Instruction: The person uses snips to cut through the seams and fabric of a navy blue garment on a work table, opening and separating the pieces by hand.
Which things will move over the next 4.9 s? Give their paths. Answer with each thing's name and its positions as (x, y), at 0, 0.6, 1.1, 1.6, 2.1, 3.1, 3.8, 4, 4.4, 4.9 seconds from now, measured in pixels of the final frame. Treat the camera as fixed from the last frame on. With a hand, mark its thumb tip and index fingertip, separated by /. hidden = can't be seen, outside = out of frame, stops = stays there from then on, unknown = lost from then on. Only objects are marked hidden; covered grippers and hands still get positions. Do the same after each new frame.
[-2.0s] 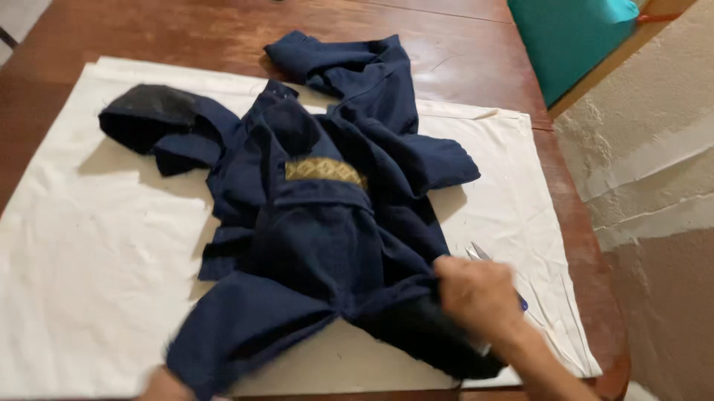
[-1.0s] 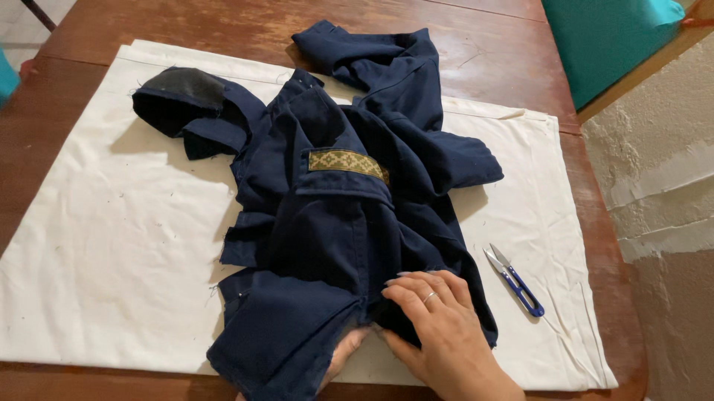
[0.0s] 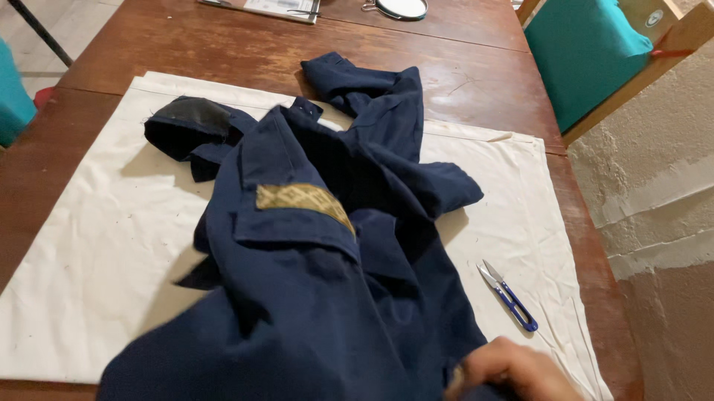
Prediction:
navy blue garment with gold trim: (329, 245) (353, 236) (358, 235) (349, 232) (341, 232) (339, 232) (336, 232) (338, 235) (336, 238) (351, 226)
blue-handled thread snips: (508, 296) (508, 296) (508, 296) (508, 296) (500, 298) (360, 222) (402, 264) (412, 267) (466, 274) (491, 338)
right hand: outside/(462, 386) (445, 305)/(448, 291) (441, 333)/(442, 316) (457, 296)/(466, 300) (499, 300)/(508, 301) (357, 225)/(351, 239) (396, 265)/(382, 277) (411, 269)/(408, 280) (445, 285)/(473, 287) (476, 337)/(491, 332)

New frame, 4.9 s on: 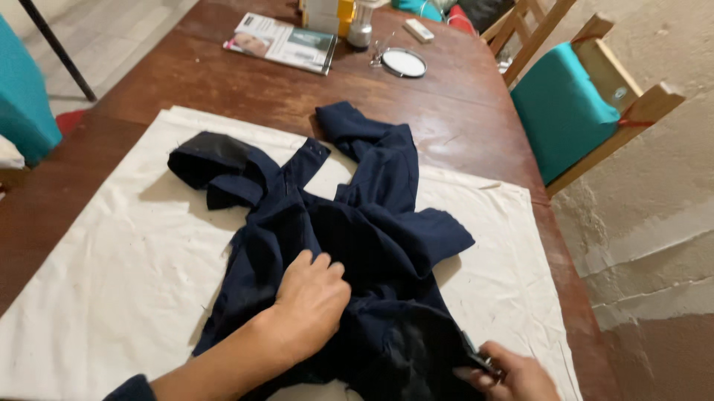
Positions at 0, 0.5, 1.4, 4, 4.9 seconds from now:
navy blue garment with gold trim: (351, 256) (291, 162) (301, 256) hidden (366, 259)
blue-handled thread snips: (482, 360) (462, 342) (413, 300) hidden hidden
left hand: (337, 326)/(339, 298) (335, 294)/(349, 250) (274, 295)/(301, 292) (230, 260)/(252, 239) (241, 255)/(219, 269)
right hand: (466, 370)/(481, 366) (270, 32)/outside (418, 305)/(437, 316) unknown

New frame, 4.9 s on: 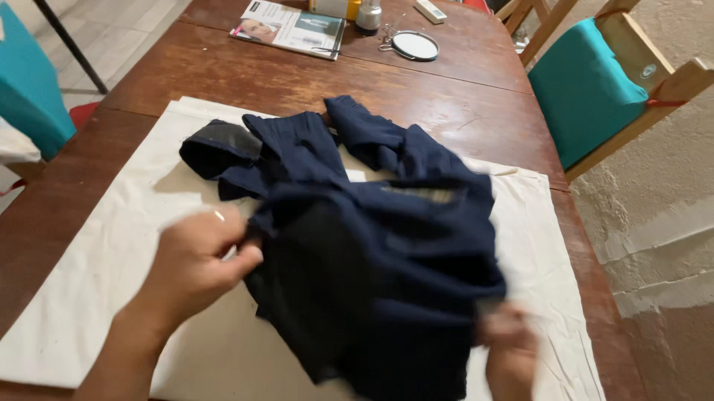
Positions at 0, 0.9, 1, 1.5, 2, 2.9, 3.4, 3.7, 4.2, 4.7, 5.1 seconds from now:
navy blue garment with gold trim: (379, 251) (376, 246) (378, 271) (382, 248) (389, 255) (380, 244) (383, 255) (376, 257) (371, 257) (375, 258) (381, 253)
blue-handled thread snips: hidden (408, 330) (409, 366) (410, 378) outside (390, 281) (403, 343) (412, 383) (426, 295) (401, 288) (398, 269)
left hand: (254, 248)/(232, 262) (384, 272)/(378, 258) (393, 236)/(385, 238) (374, 291)/(371, 291) (405, 194)/(394, 192) (356, 242)/(333, 220) (354, 205)/(356, 211) (306, 227)/(308, 240) (289, 280)/(288, 289) (294, 285)/(285, 300) (329, 288)/(327, 308)
right hand: (501, 332)/(505, 325) (413, 334)/(419, 328) (413, 362)/(421, 354) (419, 370)/(420, 360) (410, 388)/(418, 389) (375, 282)/(397, 293) (382, 375)/outside (391, 384)/(414, 383) (403, 296)/(406, 292) (380, 290)/(404, 297) (391, 267)/(412, 283)

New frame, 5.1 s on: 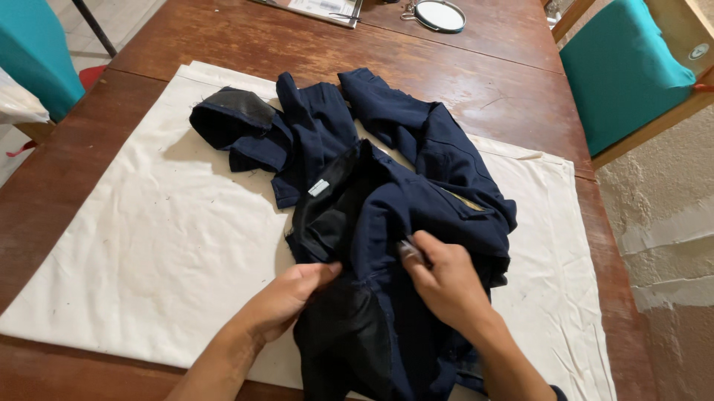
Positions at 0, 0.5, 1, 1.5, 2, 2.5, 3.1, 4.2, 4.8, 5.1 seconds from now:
navy blue garment with gold trim: (396, 234) (419, 245) (428, 239) (384, 228) (368, 234) (374, 251) (391, 259) (390, 258) stops
blue-handled thread snips: (414, 252) hidden hidden hidden (450, 281) (460, 253) (382, 384) (428, 304) (415, 316) (414, 318)
left hand: (341, 267)/(339, 287) (344, 274)/(338, 296) (362, 284)/(372, 273) (356, 162)/(362, 162) (322, 307)/(278, 348) unknown
right hand: (406, 249)/(427, 267) (522, 246)/(518, 267) (568, 230)/(563, 242) (406, 396)/(408, 393) (432, 285)/(459, 301) (465, 259)/(472, 258) (393, 372)/(393, 371) (425, 314)/(433, 328) (411, 324)/(428, 334) (412, 325)/(425, 336)

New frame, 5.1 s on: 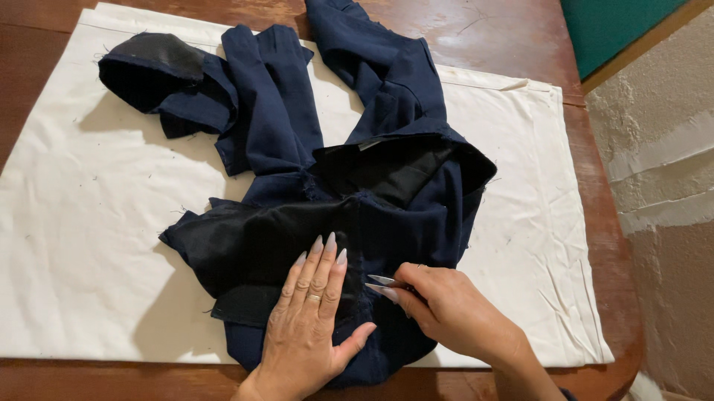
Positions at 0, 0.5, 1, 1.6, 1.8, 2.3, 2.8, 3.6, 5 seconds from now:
left hand: (378, 323)/(343, 257) (377, 323)/(344, 256) (377, 322)/(346, 256) (374, 323)/(360, 261) stops
right hand: (390, 291)/(405, 300) (388, 289)/(404, 295) (387, 294)/(403, 297) (386, 306)/(397, 313) (383, 308)/(395, 315) (385, 303)/(399, 311) (382, 300)/(402, 307) (411, 293)/(412, 304) (386, 300)/(406, 310)

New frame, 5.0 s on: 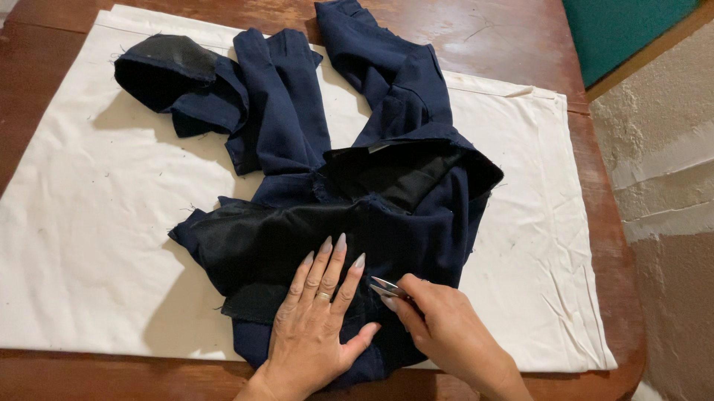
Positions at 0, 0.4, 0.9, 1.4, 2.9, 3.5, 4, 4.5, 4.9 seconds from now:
blue-handled thread snips: (393, 290) (390, 289) (398, 291) (391, 296) (396, 296) (395, 310) (389, 307) (393, 312) (394, 312)
left hand: (380, 324)/(363, 258) (378, 326)/(363, 258) (377, 317)/(356, 278) (372, 293)/(357, 291) (366, 286)/(360, 294) stops
right hand: (390, 301)/(410, 312) (387, 302)/(401, 310) (396, 307)/(403, 310) (394, 315)/(399, 317) (396, 311)/(402, 317) (402, 306)/(379, 328) (392, 303)/(378, 329) (396, 307)/(381, 331) (397, 310)/(382, 331)

